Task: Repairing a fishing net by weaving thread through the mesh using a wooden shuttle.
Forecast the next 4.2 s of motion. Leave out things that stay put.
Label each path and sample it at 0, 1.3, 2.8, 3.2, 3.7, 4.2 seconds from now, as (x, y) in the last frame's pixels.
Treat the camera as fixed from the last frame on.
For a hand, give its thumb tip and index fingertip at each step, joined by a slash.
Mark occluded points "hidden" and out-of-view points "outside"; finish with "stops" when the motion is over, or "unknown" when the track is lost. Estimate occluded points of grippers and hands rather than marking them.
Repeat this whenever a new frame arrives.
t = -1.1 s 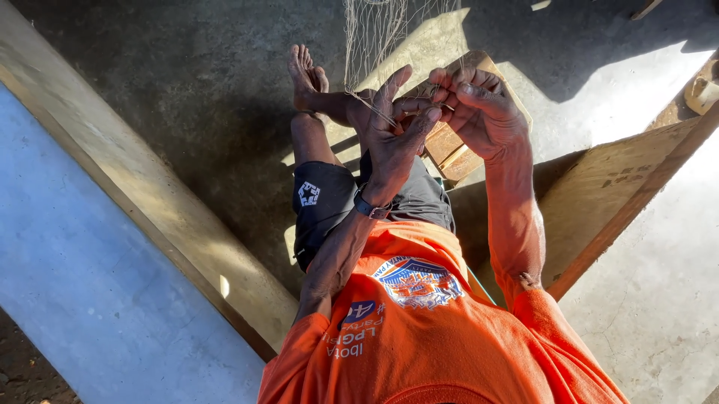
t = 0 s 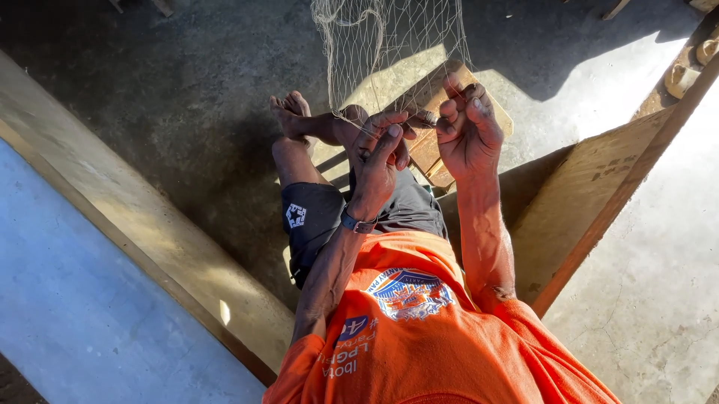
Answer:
white mesh fishing net: (391, 50) (435, 27) (344, 16) (356, 36) (348, 25) (398, 59)
wooden netting shuttle: (436, 166) hidden (414, 76) (421, 85) (416, 74) (380, 69)
left hand: (396, 127)/(403, 115) (452, 159)/(454, 145) (417, 35)/(426, 34) (427, 59)/(433, 56) (420, 48)/(428, 46) (374, 32)/(384, 34)
right hand: (472, 102)/(471, 98) (488, 63)/(486, 60) (443, 109)/(428, 100) (439, 111)/(432, 89) (433, 121)/(435, 87) (441, 110)/(437, 107)

